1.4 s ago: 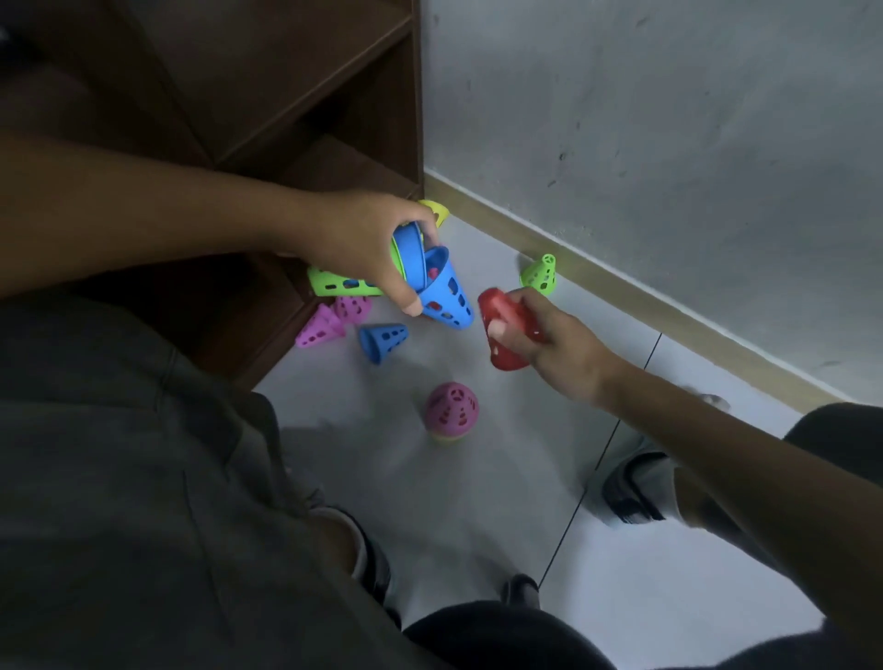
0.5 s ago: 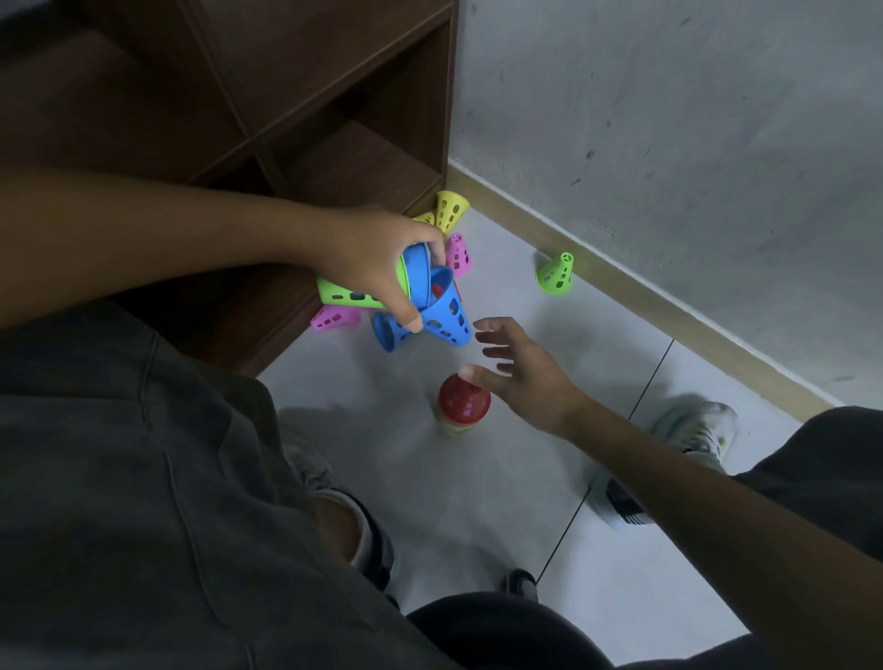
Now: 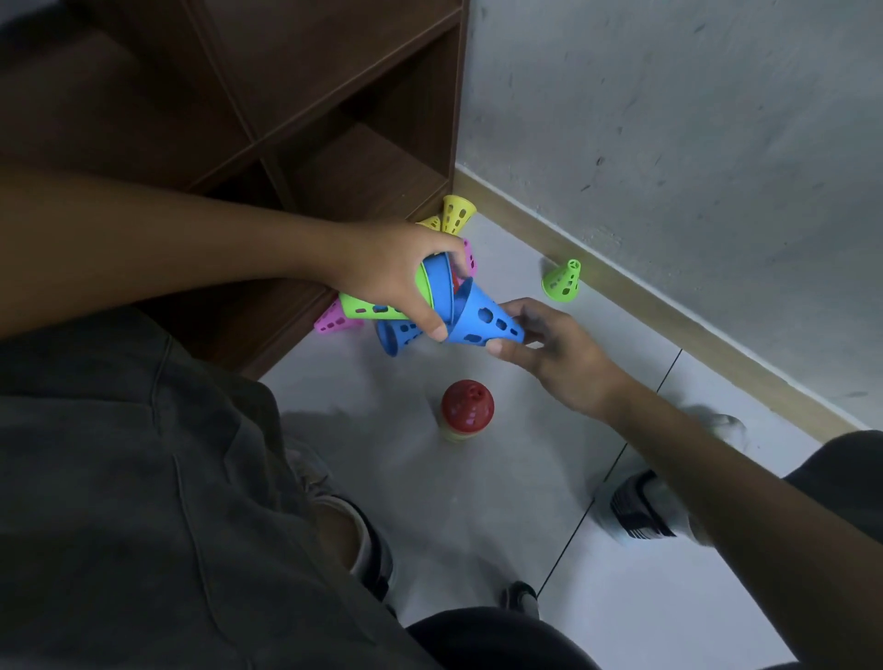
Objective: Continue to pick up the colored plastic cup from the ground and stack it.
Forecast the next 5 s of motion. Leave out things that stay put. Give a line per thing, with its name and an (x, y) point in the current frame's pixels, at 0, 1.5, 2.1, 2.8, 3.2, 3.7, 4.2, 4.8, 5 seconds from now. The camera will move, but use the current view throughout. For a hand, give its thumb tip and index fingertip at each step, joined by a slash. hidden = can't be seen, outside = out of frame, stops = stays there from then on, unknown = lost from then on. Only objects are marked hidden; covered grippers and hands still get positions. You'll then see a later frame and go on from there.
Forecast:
blue plastic cone: (480, 316) (471, 403) (471, 403) (471, 403) hidden hidden hidden hidden hidden
nested green and blue cones: (400, 296) (452, 305) (503, 292) (505, 358) (470, 396) stops
left hand: (449, 326)/(467, 275) (502, 335)/(490, 289) (507, 250)/(500, 282) (421, 333)/(438, 317) (416, 337)/(432, 322) (412, 321)/(423, 310) (407, 311)/(403, 293) (404, 353)/(388, 328) (397, 345)/(387, 313)
right hand: (486, 344)/(488, 326) (514, 280)/(473, 294) (514, 263)/(484, 275) (477, 362)/(503, 337) (464, 388)/(479, 354) (471, 333)/(480, 333) (462, 299)/(472, 274) (435, 310)/(434, 269) (443, 312)/(444, 279)

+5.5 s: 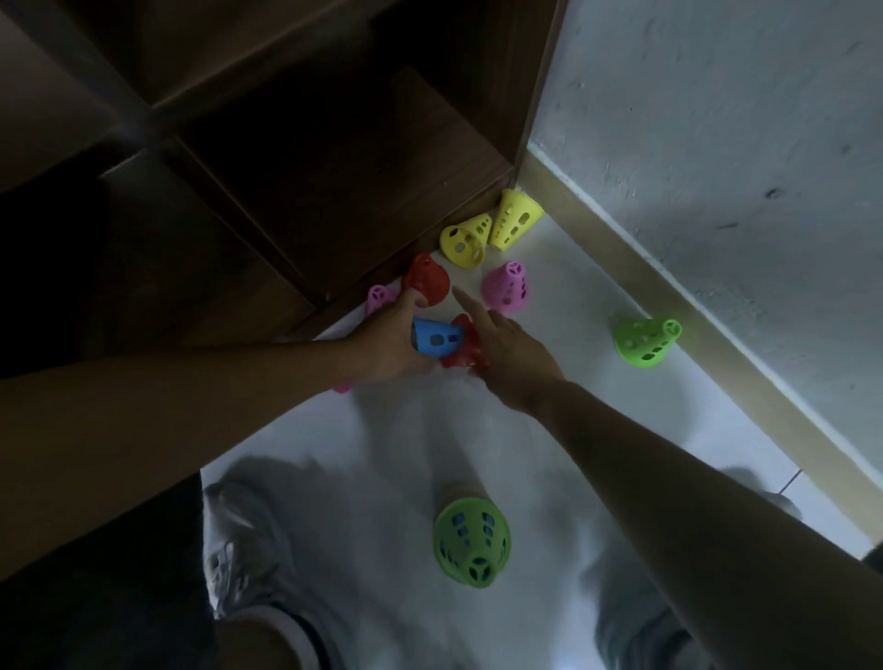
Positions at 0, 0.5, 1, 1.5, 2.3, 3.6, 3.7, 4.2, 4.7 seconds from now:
blue plastic cone: (436, 337) (479, 328) (547, 325) (563, 336) (574, 335) (563, 321) (563, 325) (574, 334) (585, 333)
red plastic cone: (465, 345) (489, 347) (555, 340) (572, 353) (583, 348) (566, 338) (566, 339) (579, 346) (590, 346)
pink plastic cone: (505, 287) (505, 287) (514, 287) (525, 289) (559, 310) (563, 314) (563, 318) (575, 326) (586, 325)
yellow plastic cone: (515, 218) (515, 218) (515, 218) (515, 218) (515, 218) (515, 218) (515, 218) (528, 218) (522, 247)
yellow plastic cone: (465, 242) (465, 242) (465, 242) (465, 242) (465, 242) hidden hidden (450, 233) (456, 221)
left hand: (429, 367)/(429, 306) (505, 331)/(488, 255) (515, 281)/(513, 249) (528, 297)/(513, 262) (574, 328)/(589, 292) (516, 252)/(516, 214) (504, 259)/(515, 196) (495, 265)/(529, 197) (531, 259)/(513, 228)
right hand: (475, 369)/(462, 289) (482, 362)/(488, 296) (541, 344)/(561, 302) (557, 359)/(582, 318) (566, 365)/(586, 306) (542, 353)/(579, 302) (543, 354)/(579, 305) (560, 360)/(591, 313) (576, 366)/(604, 313)

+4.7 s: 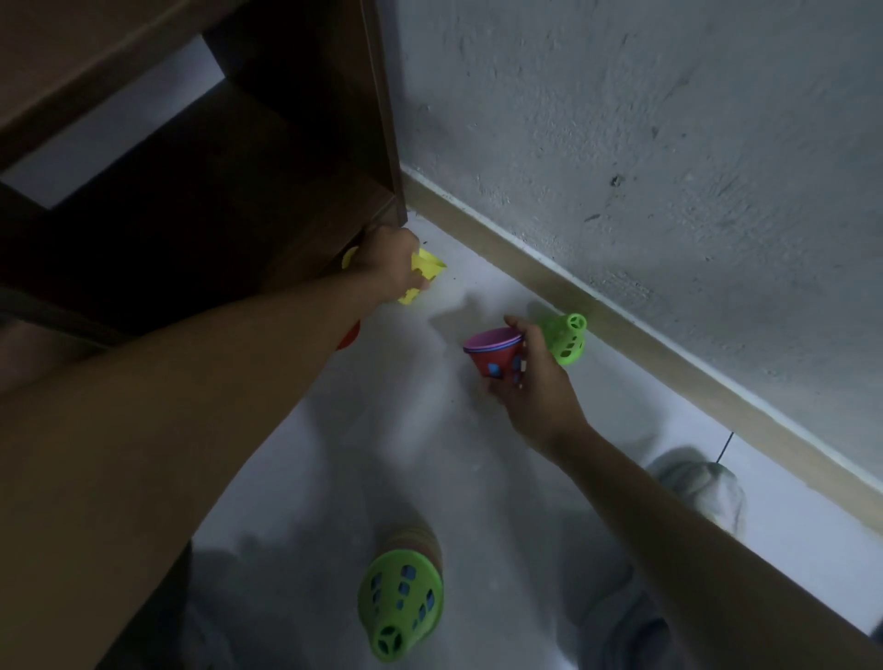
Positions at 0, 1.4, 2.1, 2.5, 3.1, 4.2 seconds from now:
red plastic cone: (497, 361) outside outside stops
pink plastic cone: (493, 338) (424, 645) hidden hidden hidden hidden
yellow plastic cone: (424, 271) (285, 560) (274, 540) (352, 492) (425, 462) (385, 438)
yellow plastic cone: (350, 258) (98, 614) (89, 585) (188, 566) (215, 537) (284, 502)
left hand: (431, 282)/(410, 255) (306, 600)/(193, 550) (282, 597)/(190, 527) (333, 522)/(259, 495) (341, 475)/(321, 438) (321, 534)/(344, 425)
right hand: (490, 383)/(507, 323) outside/(435, 580) outside/(364, 540) (290, 615)/(320, 528) (404, 564)/(423, 510) (393, 531)/(385, 477)

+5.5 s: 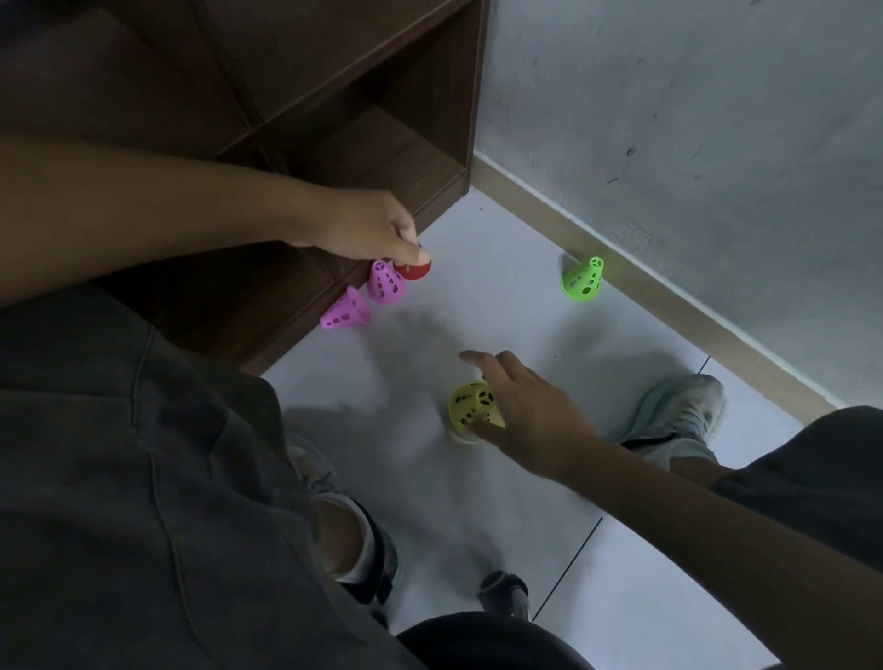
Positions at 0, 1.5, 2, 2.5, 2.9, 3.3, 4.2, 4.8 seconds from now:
green plastic cone: (584, 279) (570, 272) (548, 276) (492, 252) (414, 238) (403, 257) (402, 250) (451, 269)
red plastic cone: (414, 267) (414, 267) (414, 267) (414, 267) (414, 267) hidden hidden (452, 271)
pink plastic cone: (385, 282) (394, 285) (407, 300) (409, 305) (393, 314) (378, 314) (373, 309) (392, 340)
pink plastic cone: (346, 311) (346, 311) (358, 273) (370, 258) (345, 268) (325, 270) (317, 265) hidden
left hand: (430, 253)/(417, 260) (404, 320)/(393, 265) (408, 293)/(390, 284) (407, 299)/(385, 301) (389, 306)/(369, 311) (374, 305)/(357, 316) (366, 300)/(350, 313) (390, 322)/(359, 325)
right hand: (466, 422)/(465, 352) (559, 285)/(579, 254) (554, 284)/(553, 263) (497, 253)/(504, 234) (425, 239)/(423, 209) (404, 257)/(404, 234) (395, 277)/(407, 243) (431, 310)/(446, 269)

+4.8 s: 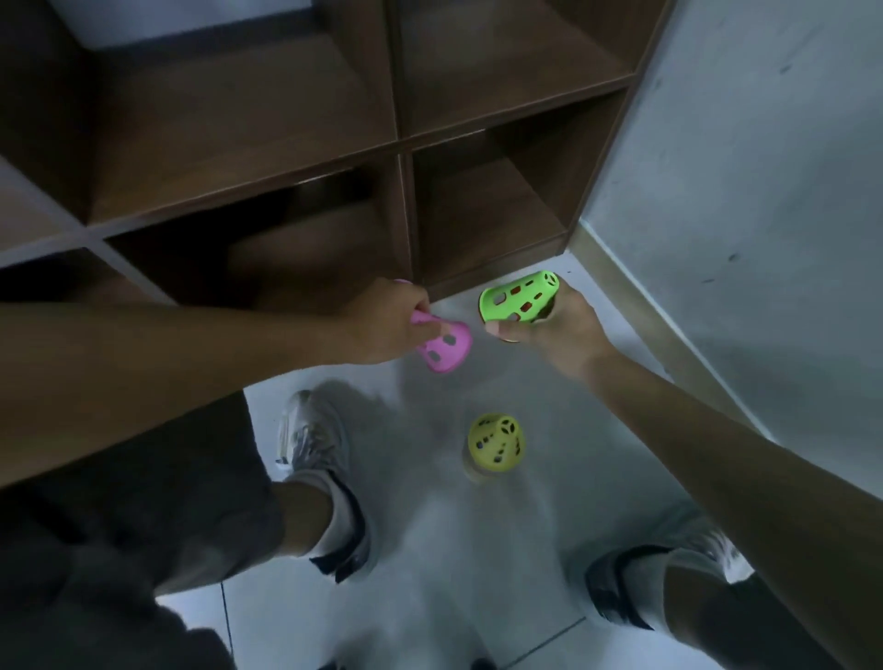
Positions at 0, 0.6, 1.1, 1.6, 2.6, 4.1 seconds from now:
green plastic cone: (517, 300) (504, 423) (496, 445) (496, 445) (496, 445) hidden
pink plastic cone: (443, 341) (449, 405) (477, 409) (532, 472) (579, 425) (514, 428)
pink plastic cone: hidden hidden hidden (500, 420) (509, 411) (496, 457)
left hand: (447, 327)/(420, 321) (458, 382)/(423, 374) (488, 382)/(449, 383) (504, 405)/(490, 413) (497, 369)/(503, 379) (483, 374)/(483, 396)
right hand: (487, 328)/(513, 300) (494, 465)/(505, 422) (502, 470)/(503, 384) (509, 473)/(504, 439) (611, 424)/(613, 407) (551, 422)/(548, 408)

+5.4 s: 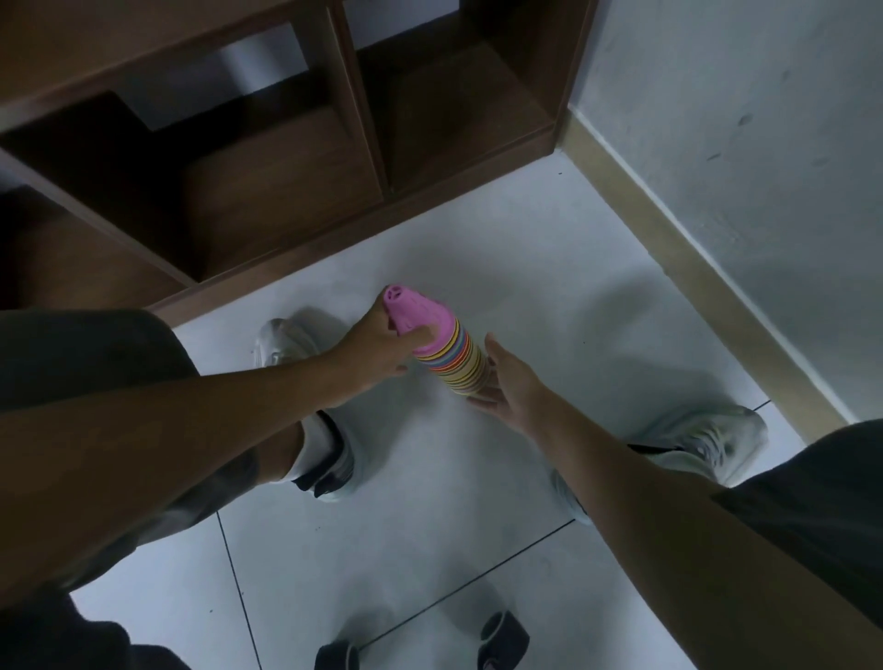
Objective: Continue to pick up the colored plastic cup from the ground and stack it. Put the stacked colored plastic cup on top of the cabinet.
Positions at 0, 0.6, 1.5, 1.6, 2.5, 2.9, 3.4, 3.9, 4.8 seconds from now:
short stack of colored cones: (441, 343) (461, 172) hidden hidden hidden hidden hidden hidden outside
pink plastic cone: (415, 314) (388, 124) hidden hidden hidden hidden hidden hidden hidden
left hand: (433, 327)/(426, 295) (444, 154)/(424, 117) unknown
right hand: (485, 335)/(465, 358) (562, 179)/(528, 199) unknown

